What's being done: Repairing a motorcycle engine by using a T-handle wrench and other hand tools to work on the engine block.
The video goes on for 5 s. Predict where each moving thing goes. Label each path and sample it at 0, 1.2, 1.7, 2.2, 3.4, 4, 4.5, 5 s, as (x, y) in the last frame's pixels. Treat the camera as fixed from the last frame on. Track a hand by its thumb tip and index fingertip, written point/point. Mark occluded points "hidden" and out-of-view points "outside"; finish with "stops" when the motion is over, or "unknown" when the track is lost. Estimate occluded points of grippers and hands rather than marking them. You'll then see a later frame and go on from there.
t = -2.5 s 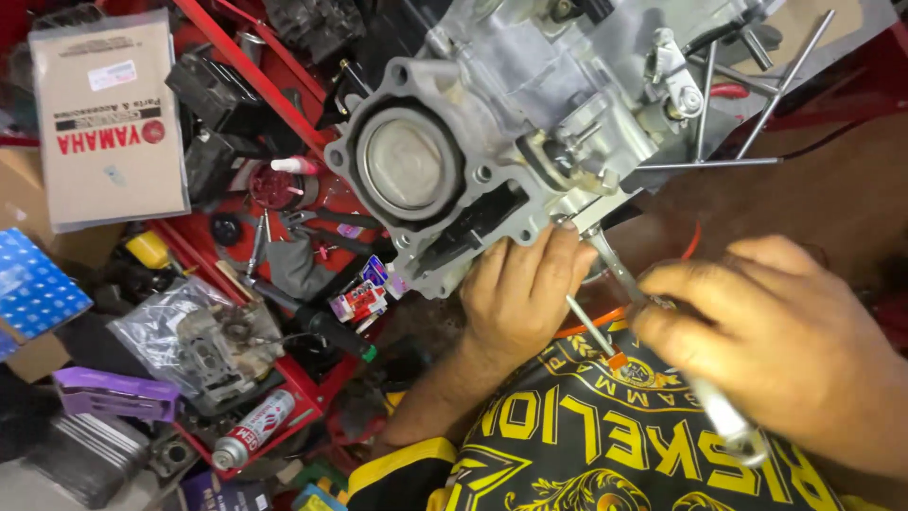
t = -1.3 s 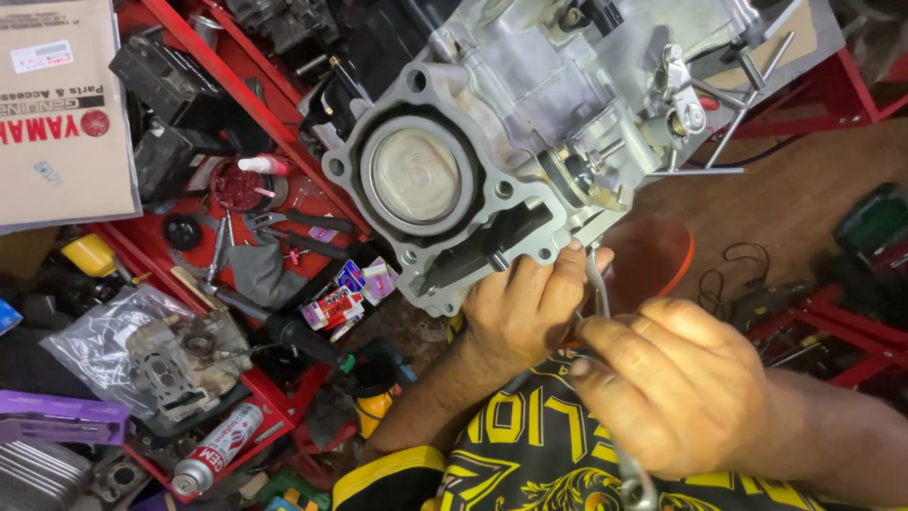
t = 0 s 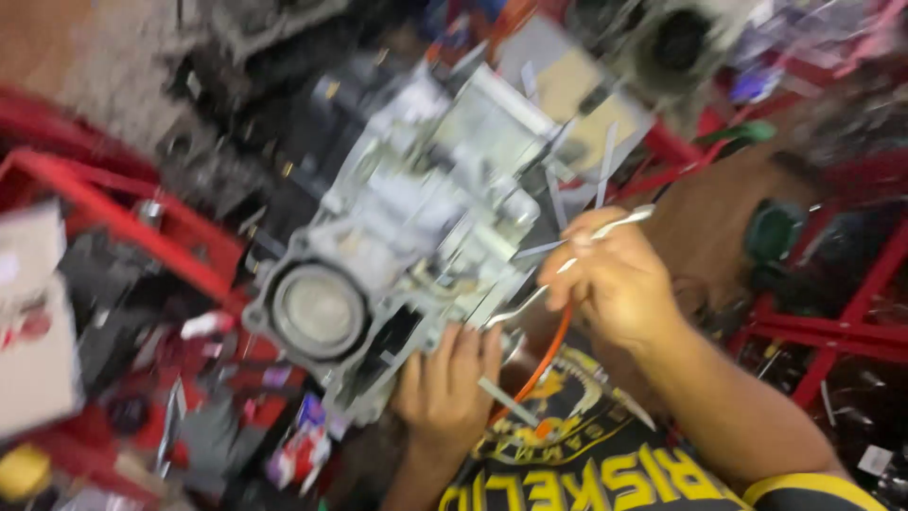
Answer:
silver offset ring wrench: (570, 265) (535, 275) (505, 336) (502, 334) (499, 335) (570, 380) (611, 259) (574, 254)
left hand: (504, 329)/(490, 334) (503, 331)/(479, 330) (498, 349)/(478, 328) (476, 352)/(469, 325) (475, 346)/(471, 327) (510, 349)/(487, 333) (516, 331)/(479, 327) (516, 317)/(482, 319)
right hand: (584, 244)/(577, 252) (563, 271)/(545, 289) (501, 398)/(491, 391) (485, 398)/(485, 374) (484, 409)/(493, 390) (546, 383)/(546, 363) (606, 250)/(603, 257) (596, 218)/(587, 241)

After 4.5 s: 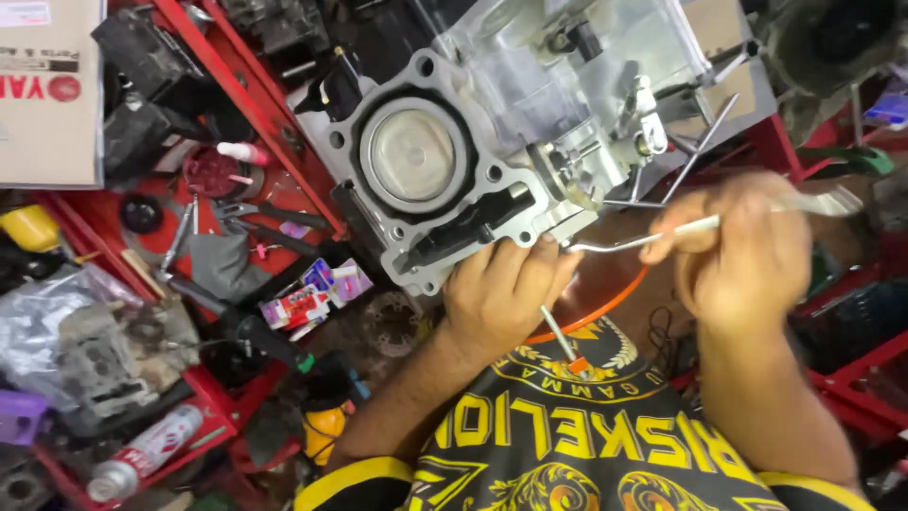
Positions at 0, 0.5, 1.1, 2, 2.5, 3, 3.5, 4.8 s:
silver offset ring wrench: (709, 223) (664, 207) (684, 204) (709, 208) (597, 330) (723, 254) (707, 214) (720, 208)
left hand: (584, 261)/(546, 245) (582, 249)/(550, 238) (571, 242)/(545, 237) (587, 242)/(551, 229) (554, 231)/(554, 231) (582, 245)/(551, 230) (589, 240)/(556, 231) (584, 240)/(558, 227)
right hand: (708, 211)/(701, 218) (709, 174)/(684, 197) (683, 197)/(634, 232) (726, 187)/(697, 205) (567, 318)/(581, 308) (696, 247)/(684, 254) (735, 194)/(702, 216) (716, 194)/(675, 221)

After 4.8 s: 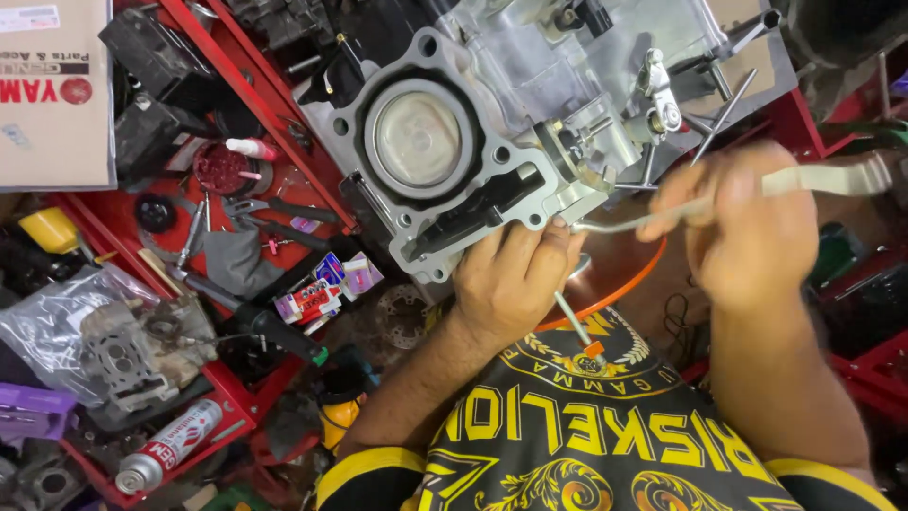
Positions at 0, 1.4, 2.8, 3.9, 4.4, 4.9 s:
silver offset ring wrench: (724, 202) (738, 220) (668, 180) (620, 326) (657, 185) (599, 326)
left hand: (582, 238)/(556, 225) (593, 239)/(558, 228) (589, 231)/(560, 223) (580, 231)/(563, 229) (596, 231)/(561, 230) (563, 226)/(554, 224)
right hand: (718, 188)/(677, 215) (723, 198)/(704, 231) (697, 147)/(674, 177) (580, 310)/(607, 303) (686, 150)/(660, 181) (568, 316)/(599, 316)

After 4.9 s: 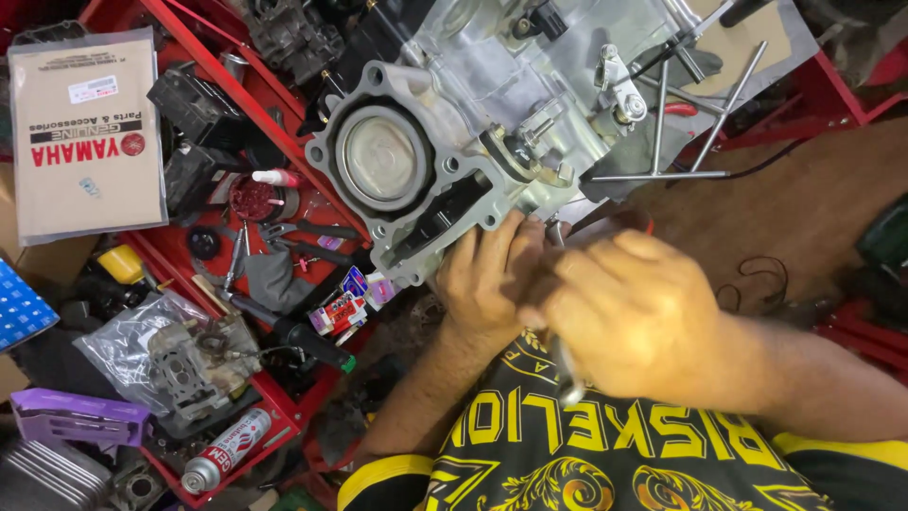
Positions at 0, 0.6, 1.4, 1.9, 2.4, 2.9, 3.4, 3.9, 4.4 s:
silver offset ring wrench: (562, 319) (670, 162) (668, 159) (701, 180) (684, 224) (693, 199) (684, 173) (660, 172) (672, 229)
left hand: (534, 225)/(530, 223) (568, 223)/(534, 227) (569, 224)/(537, 224) (571, 225)/(540, 223) (567, 228)/(542, 223) (574, 224)/(545, 223) (575, 218)/(545, 219) (579, 221)/(543, 223) (570, 227)/(543, 227)
right hand: (528, 311)/(565, 310) (663, 148)/(658, 175) (675, 133)/(666, 177) (688, 159)/(657, 186) (643, 213)/(643, 217) (660, 193)/(650, 199) (687, 150)/(673, 175) (675, 150)/(660, 165) (635, 217)/(621, 228)

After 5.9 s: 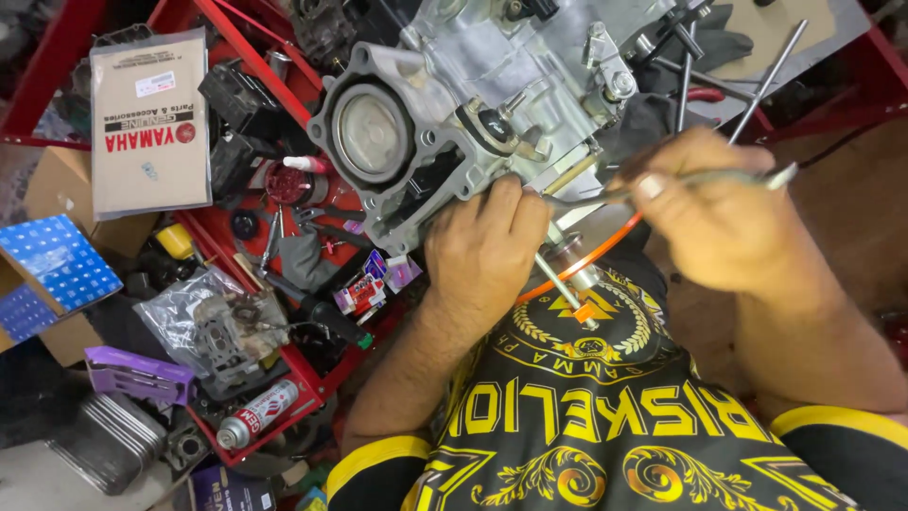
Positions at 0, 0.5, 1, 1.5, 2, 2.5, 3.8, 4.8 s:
silver offset ring wrench: (667, 185) (608, 181) (627, 154) (626, 172) (598, 141) (627, 149) (741, 33) (741, 33)
left hand: (536, 189)/(519, 227) (533, 185)/(528, 221) (548, 180)/(528, 189) (548, 182)/(526, 220) (545, 182)/(528, 219) (553, 184)/(526, 200) (588, 315)/(564, 306) (560, 310)/(563, 294)
right hand: (640, 179)/(636, 184) (688, 165)/(708, 193) (626, 165)/(698, 142) (658, 179)/(726, 165) (636, 173)/(691, 211) (662, 141)/(711, 166) (736, 65)/(745, 36) (744, 209)/(755, 179)

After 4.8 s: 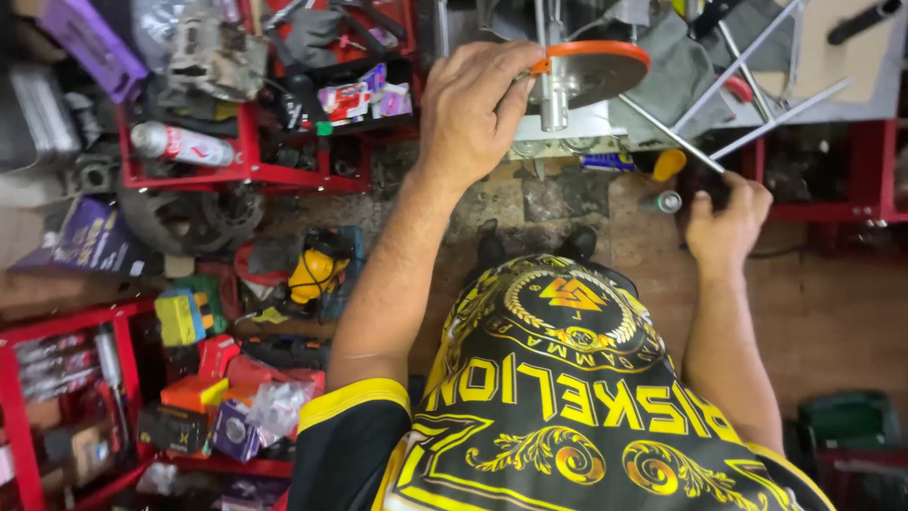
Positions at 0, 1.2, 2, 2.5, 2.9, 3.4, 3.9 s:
left hand: (525, 81)/(538, 52) (527, 66)/(530, 42) (527, 70)/(531, 54) (525, 71)/(527, 58) (514, 77)/(517, 69) stops
right hand: (704, 193)/(728, 169) (597, 133)/(592, 122) (573, 22)/(573, 24) (552, 48)/(565, 42) (575, 48)/(570, 51) (570, 46)/(569, 48) (557, 45)/(562, 49)

